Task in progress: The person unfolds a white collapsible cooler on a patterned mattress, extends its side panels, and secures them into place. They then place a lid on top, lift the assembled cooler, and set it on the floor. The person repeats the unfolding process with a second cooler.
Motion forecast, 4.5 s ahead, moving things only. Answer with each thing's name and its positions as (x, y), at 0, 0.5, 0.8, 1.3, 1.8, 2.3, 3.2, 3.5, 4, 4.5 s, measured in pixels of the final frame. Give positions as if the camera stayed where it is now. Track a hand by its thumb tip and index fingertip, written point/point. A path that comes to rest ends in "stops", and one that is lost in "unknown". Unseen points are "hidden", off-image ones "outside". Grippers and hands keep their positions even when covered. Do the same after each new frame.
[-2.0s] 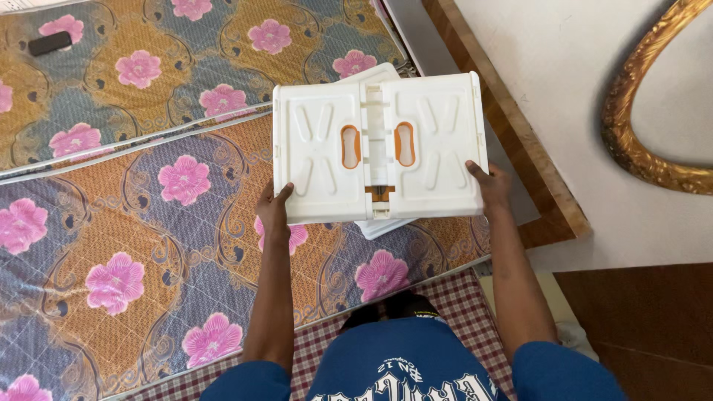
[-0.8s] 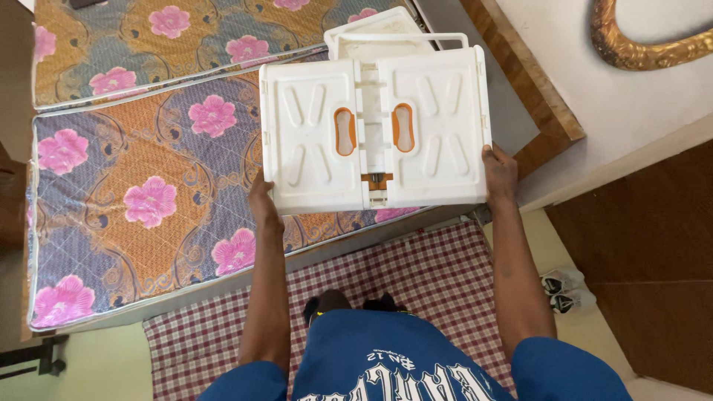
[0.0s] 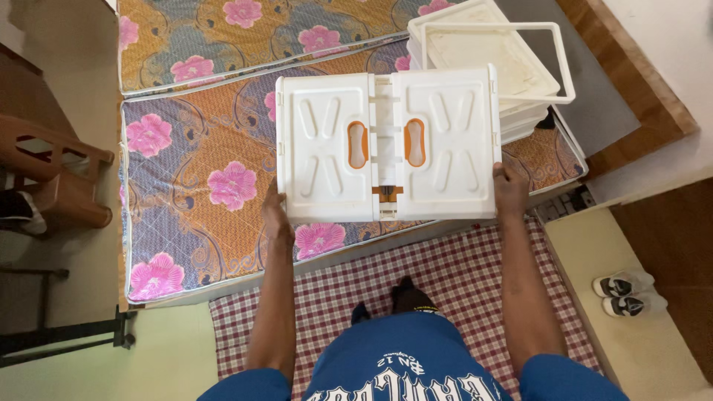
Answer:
white collapsible cooler box with orange handles: (387, 145) (342, 122) (328, 124) (328, 138) (331, 154) stops
left hand: (282, 195)/(276, 179) (251, 178)/(246, 162) (248, 176)/(245, 162) (261, 183)/(256, 176) (273, 192)/(269, 183) (274, 193)/(269, 185) (336, 196)/(330, 167) (335, 199)/(334, 172) stops
right hand: (496, 164)/(494, 165) (427, 137)/(433, 127) (407, 133)/(414, 123) (389, 143)/(395, 135) (386, 157)/(392, 150) (385, 160)/(390, 153) (340, 190)/(349, 158) (342, 188)/(348, 156) stops

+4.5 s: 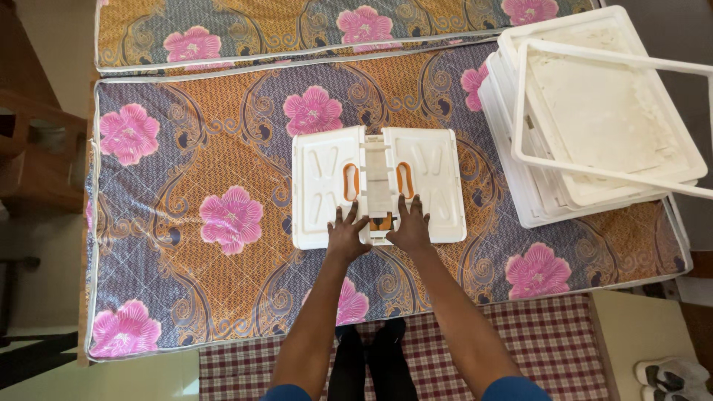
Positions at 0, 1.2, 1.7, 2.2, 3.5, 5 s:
white collapsible cooler box with orange handles: (378, 186) (371, 188) (370, 194) (378, 200) (363, 205) (377, 187)
left hand: (368, 250)/(369, 218) (331, 252)/(319, 217) (302, 251)/(300, 240) (288, 258)/(285, 248) (268, 244)/(259, 234) (346, 231)/(345, 228)
right hand: (389, 237)/(404, 193) (429, 229)/(444, 214) (453, 231)/(458, 227) (473, 243)/(483, 230) (481, 241)/(487, 231) (416, 222)/(410, 223)

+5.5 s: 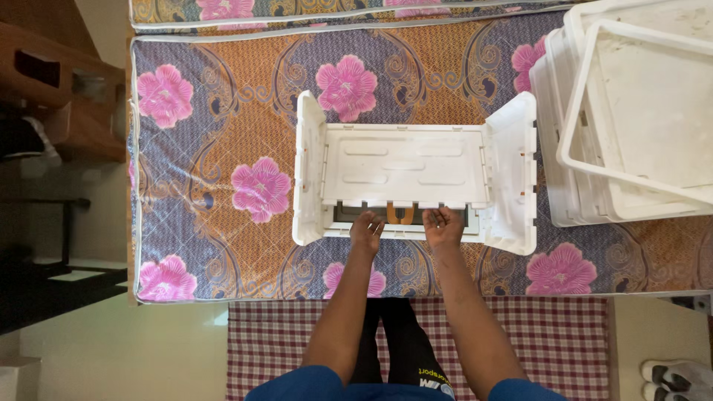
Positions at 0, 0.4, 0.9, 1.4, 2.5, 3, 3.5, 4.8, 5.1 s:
left hand: (367, 208)/(367, 208) (367, 192)/(363, 186) (371, 161)/(364, 152) (347, 157)/(346, 145) (295, 164)/(292, 139) (298, 165)/(290, 144) (298, 167)/(292, 146) (307, 164)/(294, 144) (340, 159)/(329, 138)
right hand: (444, 207)/(442, 208) (440, 189)/(442, 191) (387, 178)/(395, 146) (391, 172)/(398, 132) (404, 145)/(405, 107) (410, 137)/(413, 98) (401, 134)/(411, 92) (398, 139)/(423, 102) (434, 148)/(460, 120)

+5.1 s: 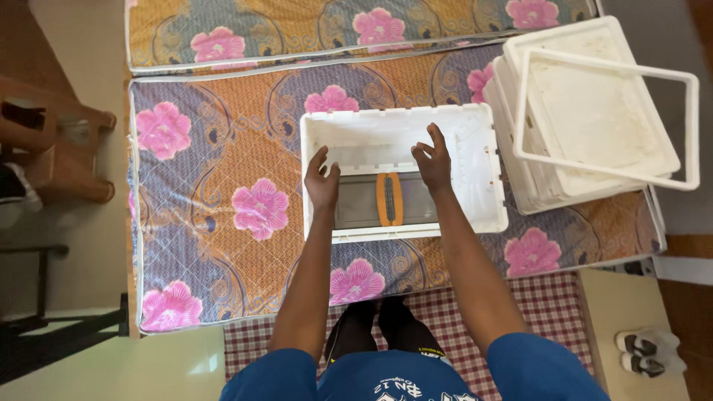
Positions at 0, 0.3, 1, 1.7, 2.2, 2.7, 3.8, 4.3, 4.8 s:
white collapsible cooler box with orange handles: (401, 173) (401, 173) (398, 168) (398, 170) (399, 170) (395, 167) (388, 182) (382, 192) (385, 188)
left hand: (335, 166)/(324, 149) (367, 158)/(362, 142) (417, 144)/(400, 110) (412, 148)/(392, 124) (335, 175)/(317, 157) (314, 191)/(295, 172) (369, 194)/(363, 183) (380, 198)/(367, 164) (382, 198)/(368, 169)
right hand: (414, 150)/(432, 125) (451, 148)/(468, 130) (484, 163)/(501, 147) (487, 168)/(495, 152) (486, 173)/(493, 158) (487, 178)/(489, 173) (424, 189)/(427, 176) (394, 199)/(402, 165) (395, 198)/(401, 163)

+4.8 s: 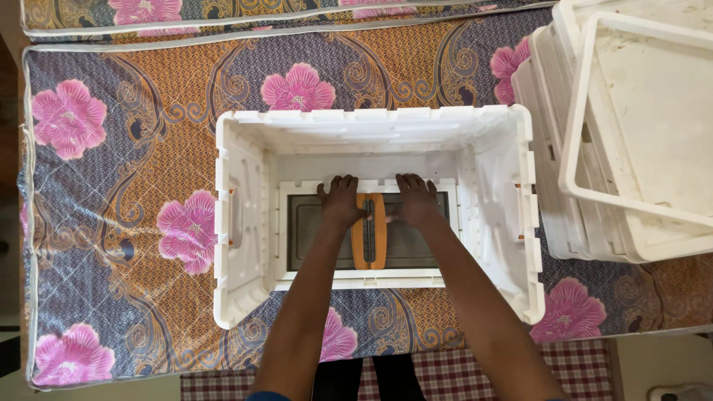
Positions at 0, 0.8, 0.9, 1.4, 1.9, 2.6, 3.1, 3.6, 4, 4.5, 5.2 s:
left hand: (369, 221)/(354, 180) (380, 203)/(370, 174) (380, 200)/(372, 175) (372, 201)/(348, 180) (341, 136)/(342, 157) (278, 165)/(213, 163) (287, 172)/(222, 164) (377, 176)/(365, 139) (410, 186)/(414, 136) (407, 185)/(404, 144) (369, 228)/(353, 196)
right hand: (388, 223)/(400, 173) (394, 200)/(403, 174) (396, 202)/(401, 183) (397, 189)/(404, 173) (370, 176)/(362, 164) (373, 134)/(361, 118) (369, 135)/(361, 119) (430, 149)/(456, 117) (491, 162)/(530, 137) (482, 166)/(520, 140) (390, 223)/(406, 188)

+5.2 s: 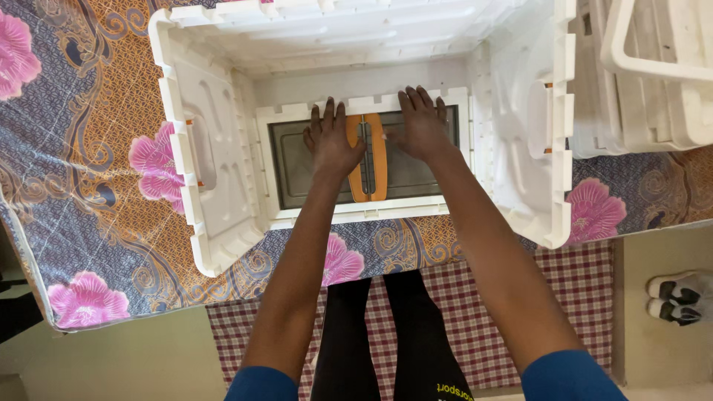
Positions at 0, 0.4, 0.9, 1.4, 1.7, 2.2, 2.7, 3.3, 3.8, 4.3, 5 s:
white collapsible cooler box with orange handles: (368, 120) (373, 123) (378, 122) (392, 112) (390, 119) (374, 134) (382, 118) (382, 119) (386, 115) (394, 123) (375, 115)
left hand: (362, 144)/(341, 106) (363, 146)/(344, 118) (362, 153)/(343, 126) (363, 179)/(350, 155) (345, 220)/(337, 206) (260, 228)/(223, 219) (287, 221)/(265, 206) (286, 92)/(287, 73) (281, 62)/(285, 42) (274, 66)/(273, 46) (183, 55)/(153, 13)
right hand: (387, 136)/(404, 92) (377, 141)/(395, 89) (375, 139)/(391, 85) (379, 115)/(399, 84) (376, 116)/(388, 110) (346, 147)/(357, 96) (346, 149)/(355, 94) (347, 145)/(366, 94) (351, 120)/(368, 84) (357, 111)/(368, 80) (313, 36)/outside

